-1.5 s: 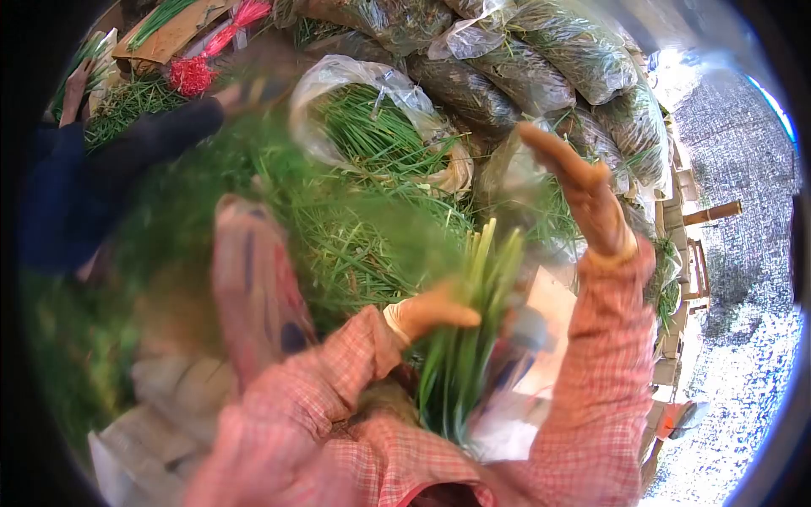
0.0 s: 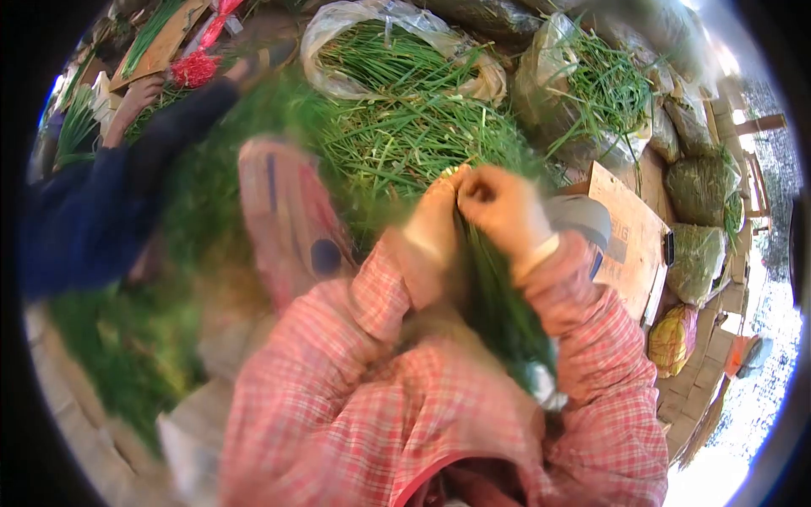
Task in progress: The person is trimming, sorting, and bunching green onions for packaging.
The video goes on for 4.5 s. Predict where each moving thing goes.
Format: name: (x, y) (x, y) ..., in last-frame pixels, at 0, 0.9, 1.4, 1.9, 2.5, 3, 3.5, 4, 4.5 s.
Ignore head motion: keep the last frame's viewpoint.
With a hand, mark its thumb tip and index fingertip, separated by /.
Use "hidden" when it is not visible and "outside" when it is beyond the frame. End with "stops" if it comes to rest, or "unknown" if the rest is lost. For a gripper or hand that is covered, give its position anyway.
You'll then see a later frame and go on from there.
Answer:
bunch of green onions: (494, 285) (466, 97) (558, 147) (493, 159) (474, 166) (419, 126) (350, 134) (339, 139) (185, 159)
left hand: (465, 181)/(479, 177) (536, 224)/(528, 216) (496, 322)/(495, 237) (424, 302)/(427, 250) (412, 324)/(424, 278) (384, 328)/(404, 303) (351, 288)/(378, 261) (346, 292)/(366, 248) (259, 273)/(249, 240)
right hand: (463, 198)/(465, 187) (548, 197)/(454, 208) (499, 219)/(494, 195) (635, 120)/(604, 91) (667, 135)/(653, 107) (621, 129)/(619, 111) (612, 147)/(613, 143) (614, 92)/(616, 88) (573, 146)/(573, 130)

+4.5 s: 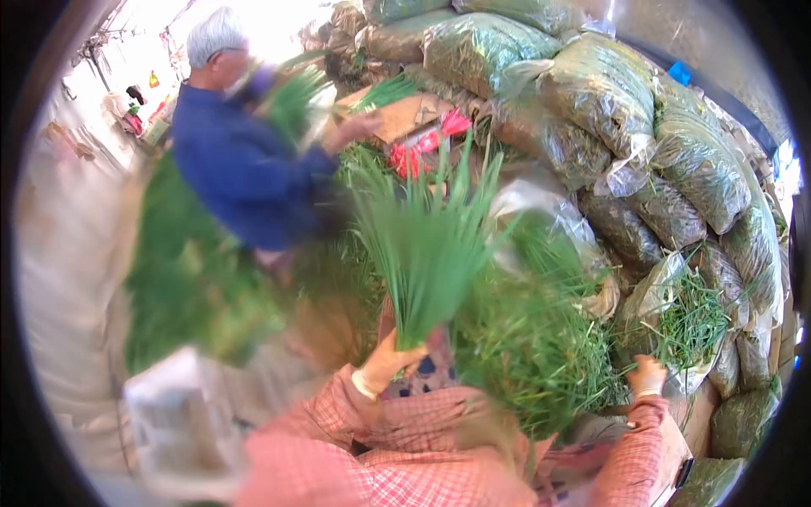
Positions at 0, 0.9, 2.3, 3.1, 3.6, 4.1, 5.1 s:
bunch of green onions: (424, 253) outside outside (643, 498) outside (657, 456) hidden
red tying string: outside outside (645, 460) (638, 447) (638, 447) (638, 447) hidden
left hand: (426, 350)/(427, 328) outside (648, 453)/(651, 454) (665, 485)/(671, 481) (653, 379)/(662, 368) (606, 391)/(610, 375) (508, 232)/(508, 240)
right hand: (640, 370)/(645, 357) outside outside (635, 501)/(648, 498) (638, 505)/(647, 502) (645, 460)/(666, 466) (514, 248)/(519, 236)

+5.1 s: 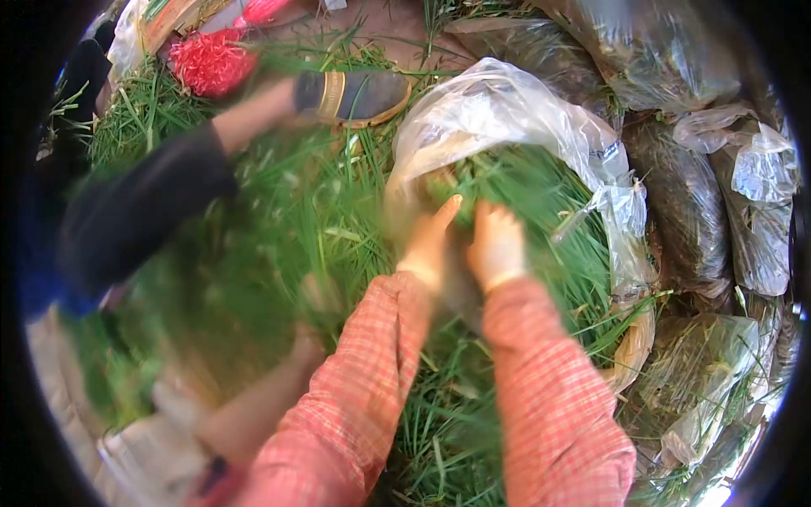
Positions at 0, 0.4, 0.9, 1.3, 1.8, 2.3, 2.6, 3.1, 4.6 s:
bunch of green onions: hidden hidden (465, 260) (452, 272) (426, 268) (424, 287) (424, 320) (593, 504) hidden
clear plastic bag of green onions: (526, 190) (526, 190) (507, 167) (529, 188) stops
left hand: (455, 205)/(457, 212) (435, 237)/(435, 236) (441, 242)/(428, 232) (435, 250)/(417, 232) (405, 258)/(406, 247) (403, 287)/(397, 267) (385, 299)/(385, 279) unknown
right hand: (471, 238)/(487, 210) (470, 260)/(473, 242) (470, 139)/(474, 127) (452, 232)/(469, 194) (448, 258)/(436, 241) (421, 298)/(409, 288) (451, 251)/(438, 230) (641, 463)/(629, 430) unknown

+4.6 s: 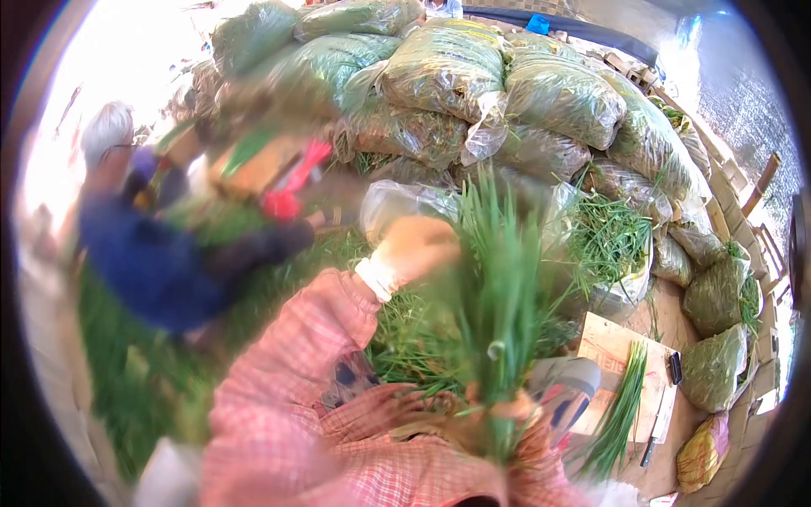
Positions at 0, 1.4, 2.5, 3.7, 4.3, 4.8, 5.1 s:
bunch of green onions: (501, 317) (481, 358) (469, 346) (537, 377) (508, 377) (505, 381) (502, 379)
left hand: (450, 247)/(446, 234) (474, 281)/(483, 267) (431, 247)/(434, 245) (523, 273)/(528, 273) (511, 282)/(509, 277) (499, 292)/(512, 269) (493, 291)/(503, 276)
right hand: (491, 412)/(473, 392) (482, 420)/(475, 399) (488, 449)/(480, 421) (509, 465)/(505, 439) (506, 478)/(501, 467) (505, 486)/(499, 481) (506, 486)/(498, 484)

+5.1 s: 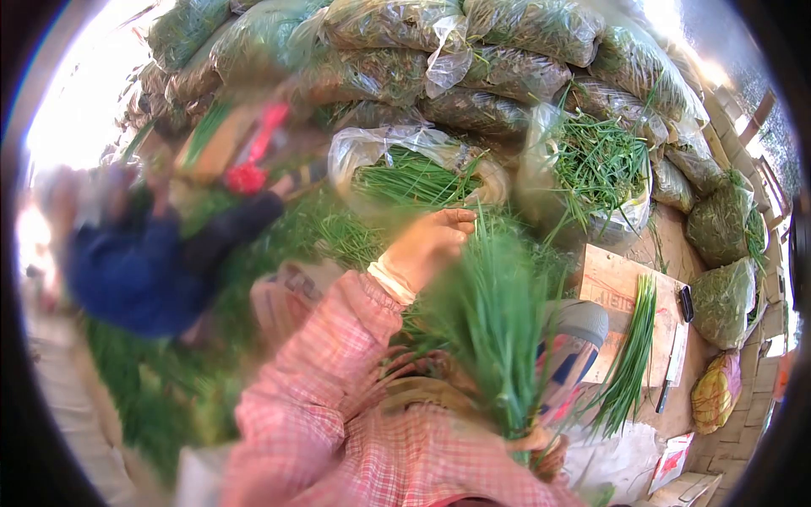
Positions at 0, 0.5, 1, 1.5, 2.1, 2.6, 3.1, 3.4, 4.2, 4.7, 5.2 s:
bunch of green onions: (497, 332) (498, 332) (587, 228) (340, 255) (332, 309) (337, 316) (350, 323) (355, 323) (343, 326) stops
left hand: (461, 239)/(474, 217) (435, 209)/(436, 190) (492, 367)/(492, 277) (278, 382)/(278, 347) (277, 400)/(271, 375) (279, 399)/(274, 376) (277, 392)/(275, 371) (283, 398)/(282, 379) (286, 403)/(282, 376) (283, 397)/(284, 382) (286, 400)/(284, 383)
right hand: (512, 452)/(503, 451) (512, 449)/(505, 436) (516, 283)/(535, 265) (563, 207)/(558, 209) (387, 313)/(380, 302) (395, 264)/(391, 261) (612, 195)/(603, 195) (605, 225)/(611, 216) (655, 189)/(651, 188) (380, 231)/(380, 225) (361, 251)/(360, 254)

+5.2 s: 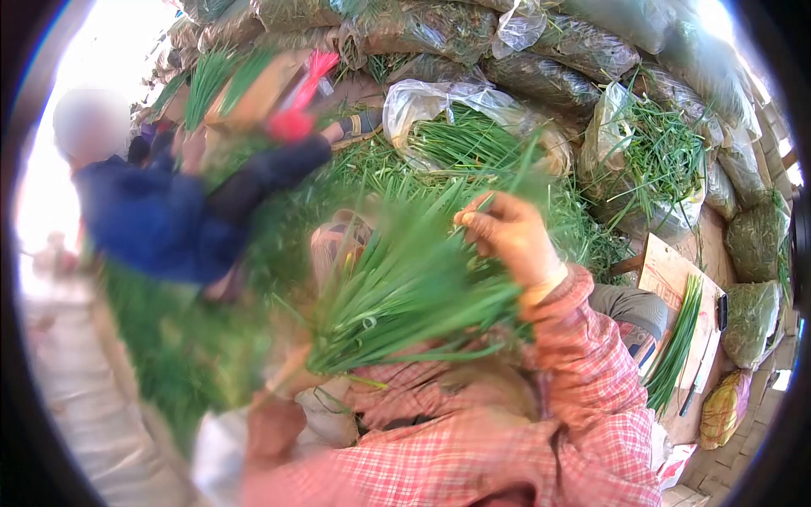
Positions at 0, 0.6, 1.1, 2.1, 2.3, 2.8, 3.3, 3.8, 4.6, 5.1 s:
bunch of green onions: (405, 292) (402, 295) (397, 291) (513, 285) (503, 282) (550, 333) (447, 238) (351, 243) (419, 258) (413, 275)
left hand: (333, 371)/(331, 351) (335, 369)/(334, 351) (293, 254)/(286, 242) (452, 351)/(467, 330) (452, 342)/(461, 331) (474, 429)/(503, 378) (405, 368)/(409, 331) (330, 363)/(321, 327) (337, 350)/(334, 330) (334, 356)/(332, 337)
right hand: (469, 212)/(464, 216) (724, 198)/(720, 196) (694, 201)/(689, 199) (659, 206)/(651, 209) (666, 223)/(658, 226) (683, 274)/(677, 276) (779, 246)/(777, 237) (649, 179)/(653, 158) (605, 115)/(601, 94) (482, 234)/(479, 219)

